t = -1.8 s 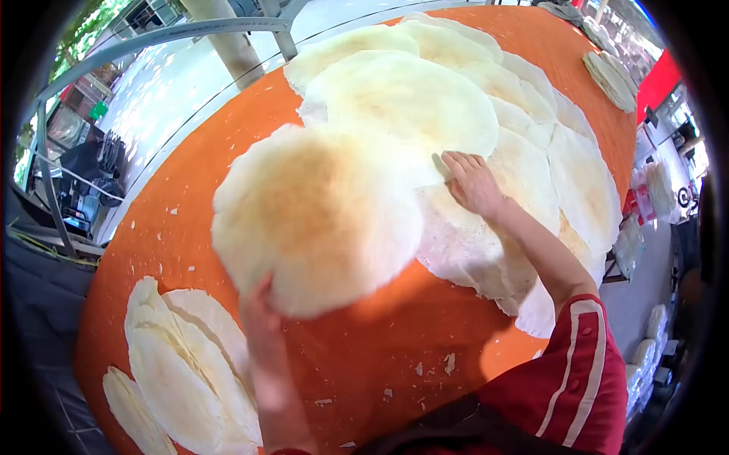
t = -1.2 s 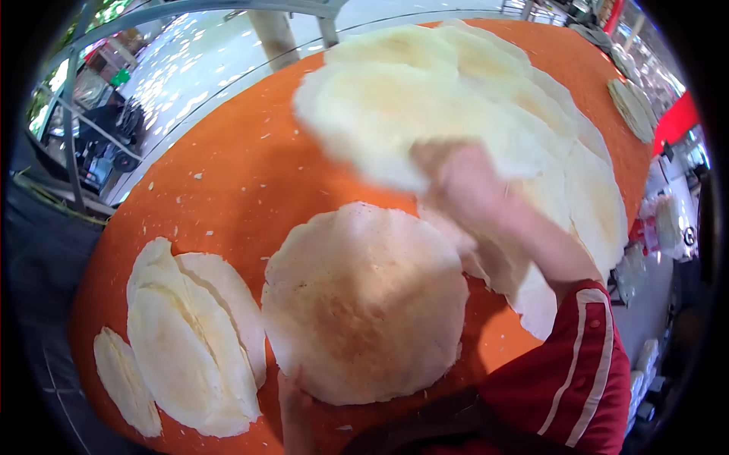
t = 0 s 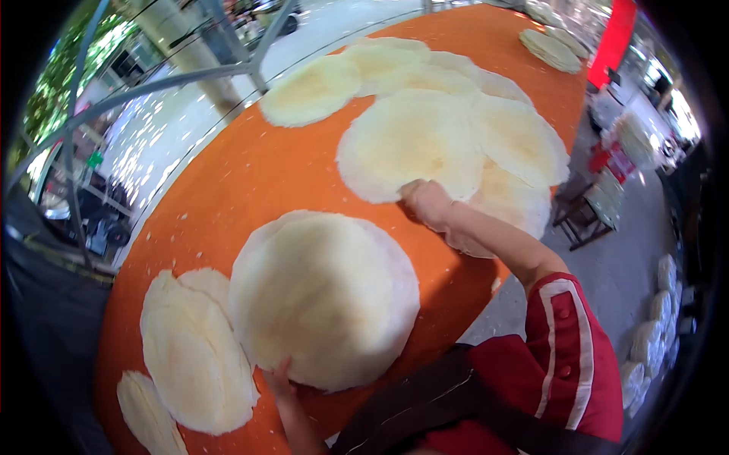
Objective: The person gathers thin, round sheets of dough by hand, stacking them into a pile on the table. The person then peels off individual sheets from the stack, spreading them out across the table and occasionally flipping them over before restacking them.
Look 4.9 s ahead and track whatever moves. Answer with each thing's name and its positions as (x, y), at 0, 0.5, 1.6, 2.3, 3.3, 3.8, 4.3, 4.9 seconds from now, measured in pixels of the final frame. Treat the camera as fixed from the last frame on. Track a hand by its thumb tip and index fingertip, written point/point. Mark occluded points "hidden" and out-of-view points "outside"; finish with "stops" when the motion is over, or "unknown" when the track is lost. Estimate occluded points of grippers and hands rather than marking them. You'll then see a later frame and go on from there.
round dough sheet: (323, 300) (297, 319) hidden hidden hidden hidden hidden hidden
round dough sheet: (412, 146) (294, 308) hidden hidden hidden hidden hidden hidden
round dough sheet: (503, 205) (503, 205) (478, 185) (466, 139) (425, 176) (353, 242) (357, 240) (363, 233)
round dough sheet: hidden hidden hidden hidden (507, 135) (507, 133) (477, 110) (370, 222)
left hand: (289, 359)/(270, 345) (277, 354)/(269, 339) (292, 358)/(281, 336) (401, 180)/(400, 181) (379, 234)/(385, 230) (313, 302)/(299, 293) (326, 303)/(315, 297) (304, 308)/(303, 302)
right hand: (413, 206)/(408, 195) (325, 376)/(295, 350) (487, 242)/(485, 216) (473, 166)/(476, 139) (433, 249)/(433, 237) (497, 193)/(494, 169) (450, 146)/(452, 139) (451, 139)/(452, 135)

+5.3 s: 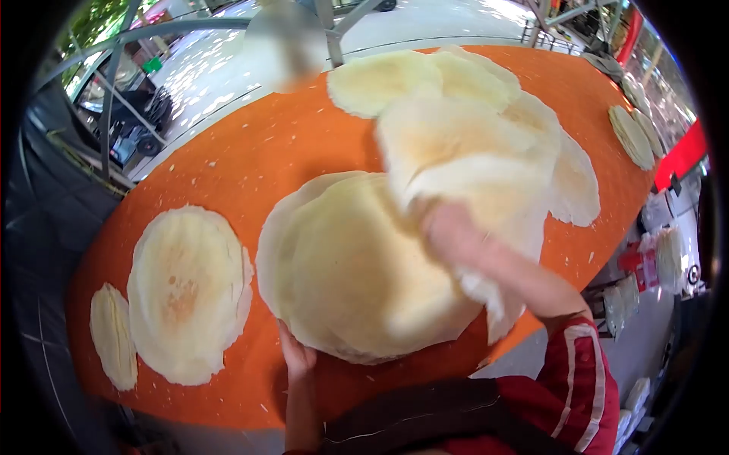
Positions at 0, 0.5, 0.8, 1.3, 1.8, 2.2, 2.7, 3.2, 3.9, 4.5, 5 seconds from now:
round dough sheet: (364, 268) (352, 272) (230, 227) (148, 285) hidden hidden hidden hidden hidden hidden hidden
round dough sheet: (484, 227) (424, 298) (259, 329) (179, 351) (203, 377) (139, 395) (107, 311) (72, 279) (142, 279) hidden hidden
round dough sheet: (572, 182) (572, 182) (572, 182) (572, 182) (572, 182) (572, 182) (572, 182) (572, 182) (572, 182) (572, 182) (556, 189)
left hand: (278, 320)/(292, 302) (310, 302)/(334, 287) (151, 314)/(201, 262) (151, 291)/(151, 270) (182, 316)/(177, 297) (195, 328)/(177, 300) (121, 365)/(122, 363) (85, 323)/(88, 306) (162, 287)/(150, 272) (278, 329)/(277, 318) (447, 287)/(442, 279)
right hand: (433, 229)/(422, 211) (360, 271)/(378, 242) (252, 248)/(273, 211) (141, 276)/(154, 256) (215, 353)/(213, 342) (105, 355)/(107, 328) (91, 286)/(91, 276) (49, 269)/(50, 265) (318, 285)/(324, 286) (475, 254)/(480, 246) (543, 217)/(543, 213)

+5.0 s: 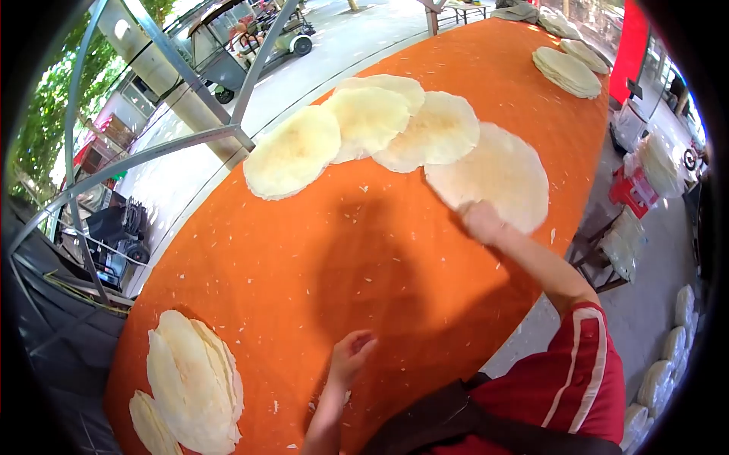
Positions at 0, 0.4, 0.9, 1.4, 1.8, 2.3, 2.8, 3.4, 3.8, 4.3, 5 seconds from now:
round dough sheet: (492, 179) (420, 280) (304, 297) (294, 291) (299, 298) (310, 302) (291, 311) (317, 312) (178, 357) hidden hidden
round dough sheet: (292, 151) (292, 151) (290, 153) (358, 320) (359, 324) (364, 339) (362, 335) hidden hidden hidden hidden
round dough sheet: (367, 121) (367, 121) (367, 121) (354, 125) (311, 208) (335, 267) (327, 266) hidden hidden hidden hidden
round dough sheet: (390, 90) (390, 90) (390, 90) (390, 90) (390, 90) (367, 131) (354, 150) (326, 290) hidden hidden hidden
round dough sheet: (431, 132) (431, 132) (431, 132) (431, 132) (431, 132) (431, 132) (410, 158) (354, 290) hidden hidden hidden
left hand: (372, 340)/(371, 331) (356, 299)/(357, 294) (277, 352)/(273, 349) (266, 352)/(269, 349) (279, 345)/(270, 342) (275, 350)/(270, 347) (275, 361)/(286, 354) (281, 347)/(297, 330) (109, 399)/(101, 365) (194, 398)/(181, 386) outside/(195, 447)
right hand: (469, 227)/(468, 223) (384, 198)/(385, 197) (314, 168)/(312, 169) (351, 161)/(344, 154) (333, 200)/(335, 199) (385, 153)/(383, 145) (363, 176)/(349, 168) (298, 327)/(299, 295) (145, 345)/(150, 328) (208, 388)/(209, 394) (227, 398)/(228, 403)

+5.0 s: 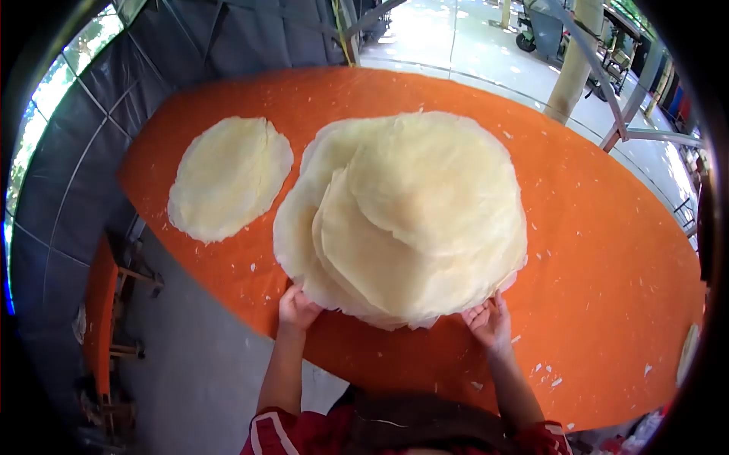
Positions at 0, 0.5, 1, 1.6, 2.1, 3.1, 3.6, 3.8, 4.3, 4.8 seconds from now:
large pile of dough sheets: (401, 218) (405, 202) (424, 219) (539, 306) (532, 309) stops
small stack of dough sheets: hidden hidden hidden hidden (584, 282) (614, 294) (697, 263) (631, 289) (649, 287) (553, 292)
left hand: (299, 279)/(316, 267) (292, 241)/(335, 224) (437, 253)/(431, 210) (578, 353)/(584, 332) (544, 349)/(540, 344) (551, 319)/(546, 323) (534, 321)/(533, 323) (545, 322)/(547, 317) (476, 305)/(460, 296) (498, 304)/(494, 291)
right hand: (500, 292)/(482, 292) (419, 260)/(404, 252) (444, 258)/(432, 254) (644, 341)/(648, 333) (578, 310)/(581, 288) (620, 340)/(619, 319) unknown

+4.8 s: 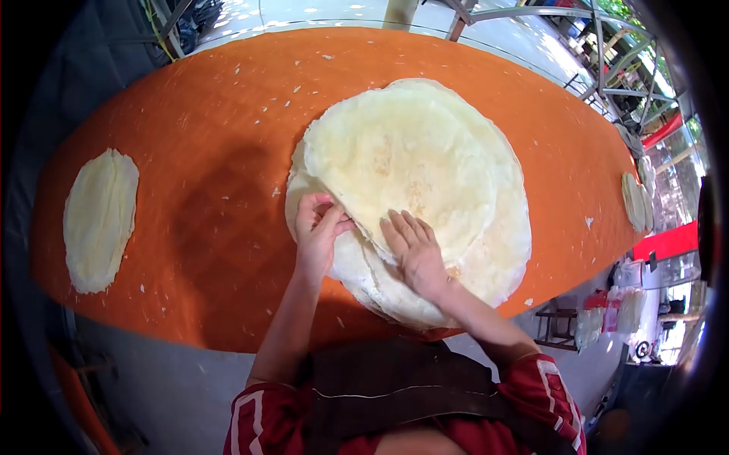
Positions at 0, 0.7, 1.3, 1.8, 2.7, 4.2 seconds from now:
small stack of dough sheets: (401, 171) (455, 227) (528, 110) (445, 127) (428, 117) (481, 154)
left hand: (338, 208)/(330, 197) (379, 292)/(393, 271) (396, 207)/(397, 197) (339, 192)/(326, 179) (351, 208)/(366, 210) (411, 179)/(409, 159)
right hand: (389, 254)/(392, 218) (433, 305)/(432, 273) (552, 141)/(545, 129) (470, 144)/(475, 148) (485, 142)/(482, 135) (465, 205)/(470, 180)

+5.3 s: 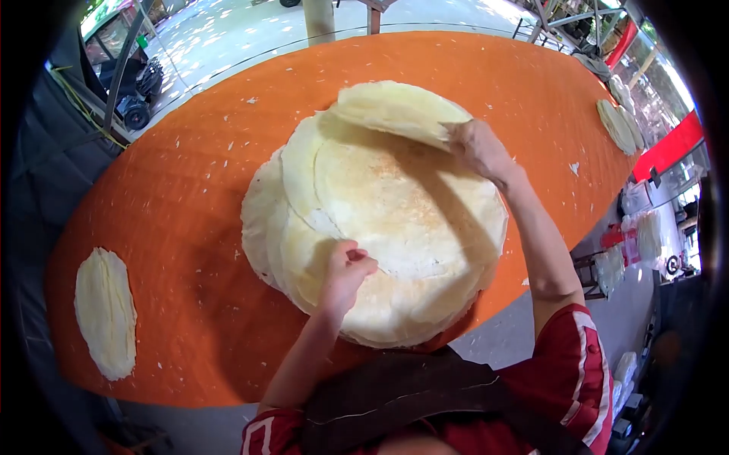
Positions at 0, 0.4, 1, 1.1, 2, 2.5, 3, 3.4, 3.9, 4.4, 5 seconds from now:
small stack of dough sheets: (408, 116) (417, 158) (427, 157) (419, 186) (578, 122) (558, 186) (551, 183) (544, 189) (552, 190) (557, 190) (562, 187)
left hand: (372, 260)/(359, 242) (374, 270)/(361, 247) (386, 276)/(388, 265) (394, 282)/(396, 267) (471, 198)/(464, 179) (531, 186)/(511, 180) (528, 210)/(512, 184) (530, 198)/(505, 185) (531, 193)/(513, 185) (535, 200)/(514, 185) (538, 208)/(520, 185)
right hand: (449, 154)/(440, 147) (422, 220)/(417, 195) (453, 207)/(434, 186) (430, 254)/(421, 225) (643, 135)/(630, 121) (593, 190)/(584, 188) (583, 186)/(581, 179) (583, 180)/(577, 181) (592, 179)/(581, 181) (581, 192)/(589, 165) (548, 213)/(552, 193)

